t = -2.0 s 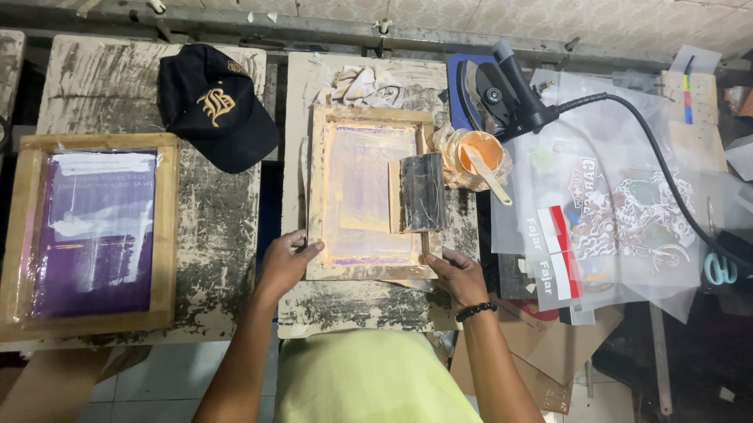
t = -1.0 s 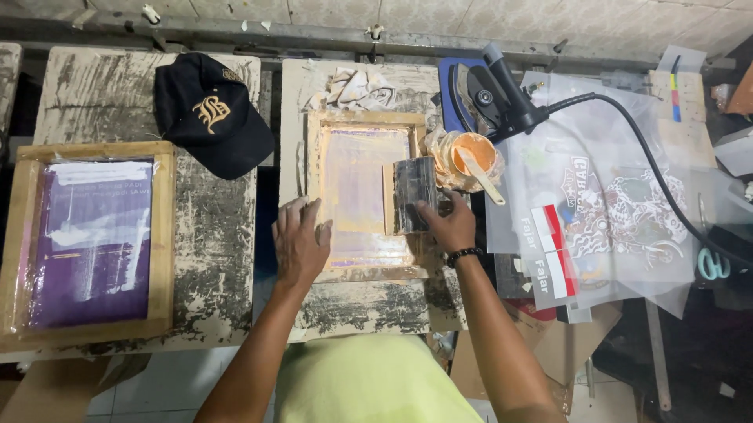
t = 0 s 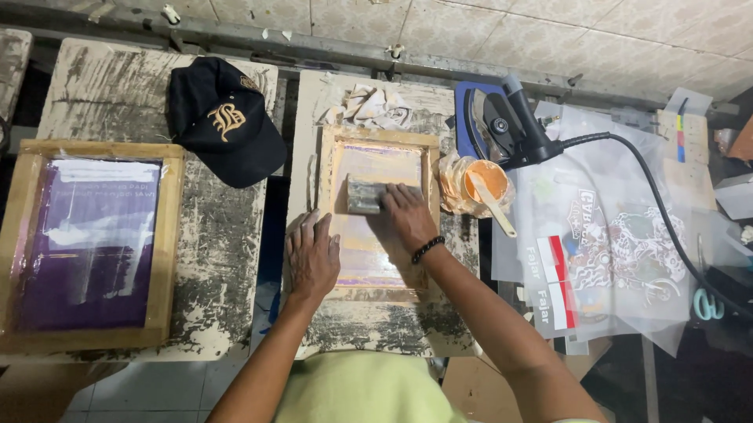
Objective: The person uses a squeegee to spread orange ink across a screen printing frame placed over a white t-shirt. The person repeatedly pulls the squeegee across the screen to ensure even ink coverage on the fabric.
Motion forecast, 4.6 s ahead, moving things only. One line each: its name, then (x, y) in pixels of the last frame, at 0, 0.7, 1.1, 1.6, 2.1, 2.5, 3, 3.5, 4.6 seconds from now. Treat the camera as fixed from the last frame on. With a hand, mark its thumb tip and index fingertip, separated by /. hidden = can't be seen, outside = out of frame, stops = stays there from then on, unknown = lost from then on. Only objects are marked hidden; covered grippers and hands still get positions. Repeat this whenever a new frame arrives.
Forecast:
dark squeegee with orange-inked blade: (376, 197) (377, 202) (380, 186) (381, 163) (381, 207) (381, 221) (377, 216) (377, 206) (381, 209)
right hand: (389, 209)/(386, 204) (390, 206)/(389, 204) (390, 190)/(382, 182) (392, 169)/(391, 164) (393, 213)/(392, 212) (394, 222)/(389, 219) (389, 218)/(386, 219) (387, 214)/(379, 207) (394, 216)/(388, 211)

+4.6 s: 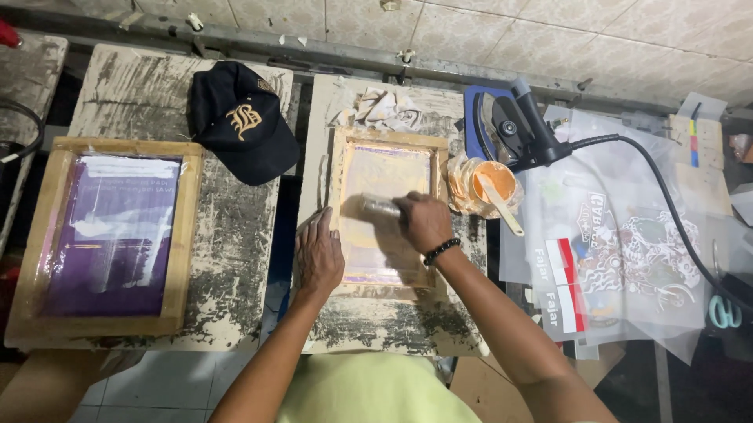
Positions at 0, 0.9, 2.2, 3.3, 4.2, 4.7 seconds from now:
dark squeegee with orange-inked blade: (389, 208) (391, 198) (384, 196) (394, 167) (387, 229) (384, 198)
right hand: (402, 215)/(396, 210) (405, 204)/(405, 201) (394, 199)/(392, 197) (405, 175)/(405, 171) (403, 230)/(394, 226) (395, 204)/(394, 203)

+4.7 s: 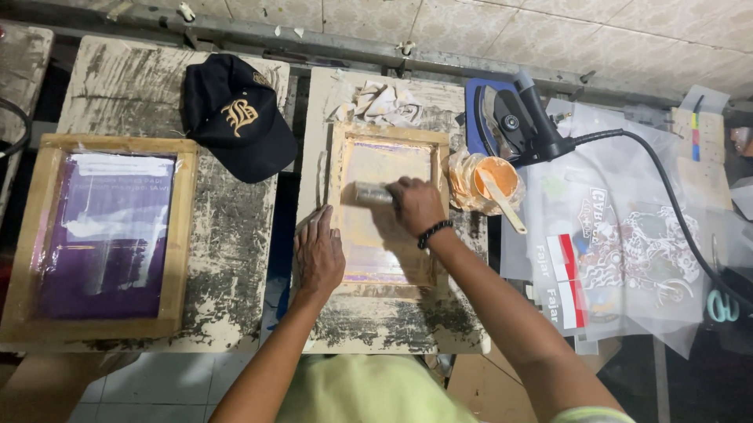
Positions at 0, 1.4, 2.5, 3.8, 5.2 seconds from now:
dark squeegee with orange-inked blade: (384, 195) (392, 230) (382, 185) (392, 195) (381, 240)
right hand: (395, 201)/(394, 200) (405, 239)/(402, 233) (396, 191)/(395, 189) (409, 203)/(406, 197) (396, 248)/(390, 241)

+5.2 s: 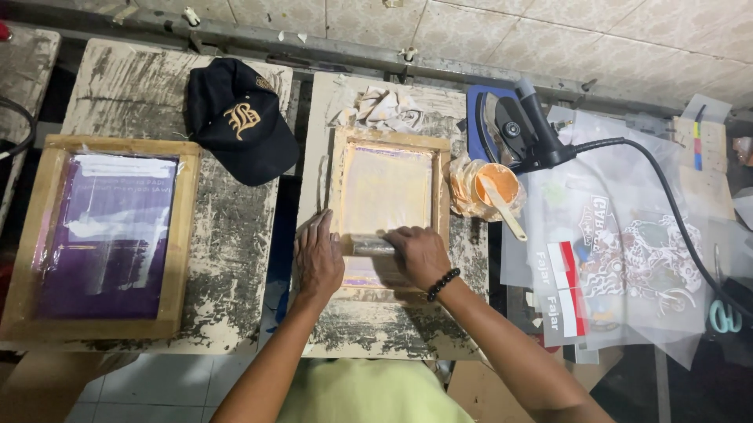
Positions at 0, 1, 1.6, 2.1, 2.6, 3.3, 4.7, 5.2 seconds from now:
dark squeegee with orange-inked blade: (381, 246) (394, 174) (390, 189) (396, 169) (391, 258) (393, 216) (382, 248) (385, 203)
right hand: (396, 253)/(390, 246) (408, 184)/(410, 179) (403, 193)/(394, 185) (409, 179)/(406, 171) (406, 270)/(401, 260) (409, 228)/(403, 215) (391, 261)/(393, 247) (399, 218)/(399, 203)

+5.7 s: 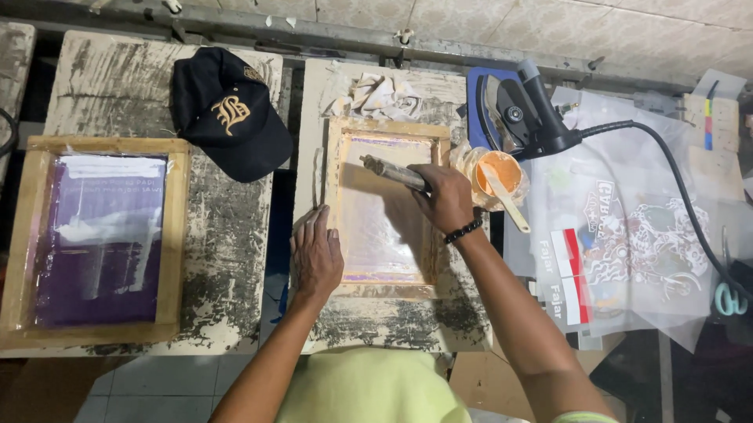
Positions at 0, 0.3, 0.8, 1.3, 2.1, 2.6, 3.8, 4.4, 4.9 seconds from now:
dark squeegee with orange-inked blade: (397, 175) (420, 209) (417, 229) (410, 239) (414, 243) (431, 246) (457, 252) (443, 257) (446, 267)
left hand: (329, 229)/(326, 205) (347, 240)/(342, 215) (352, 303)/(390, 271) (339, 297)/(388, 278) (336, 248)/(377, 231) (366, 213)/(381, 196) (382, 260)/(385, 249) (365, 311)/(399, 270) (364, 319)/(402, 284)
right hand: (412, 190)/(411, 174) (411, 220)/(419, 220) (421, 227)/(425, 233) (419, 236)/(421, 238) (426, 241)/(428, 242) (438, 245)/(440, 246) (454, 258)/(461, 243) (441, 267)/(454, 257) (487, 268)/(456, 265)

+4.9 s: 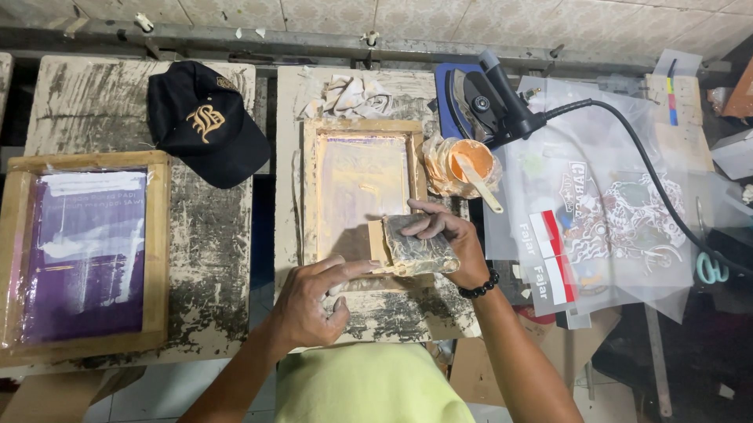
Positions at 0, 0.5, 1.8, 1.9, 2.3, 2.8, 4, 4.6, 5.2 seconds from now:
dark squeegee with orange-inked blade: (412, 246) (409, 246) (440, 246) (447, 247) (446, 245) (425, 228) (406, 223) (412, 217) (416, 213)
left hand: (338, 305)/(372, 266) (327, 280)/(372, 256) (353, 215)/(351, 163) (356, 215)/(357, 166) (378, 196)/(382, 188) (333, 247)/(341, 219) (314, 272)/(285, 248) (313, 264)/(287, 244) (303, 254)/(290, 246)
right hand: (448, 241)/(424, 245) (414, 244)/(421, 244) (438, 250)/(453, 246) (446, 251)/(457, 248) (439, 250)/(459, 243) (424, 223)/(434, 218) (421, 272)/(423, 275) (425, 266)/(430, 264) (433, 268)/(441, 260)

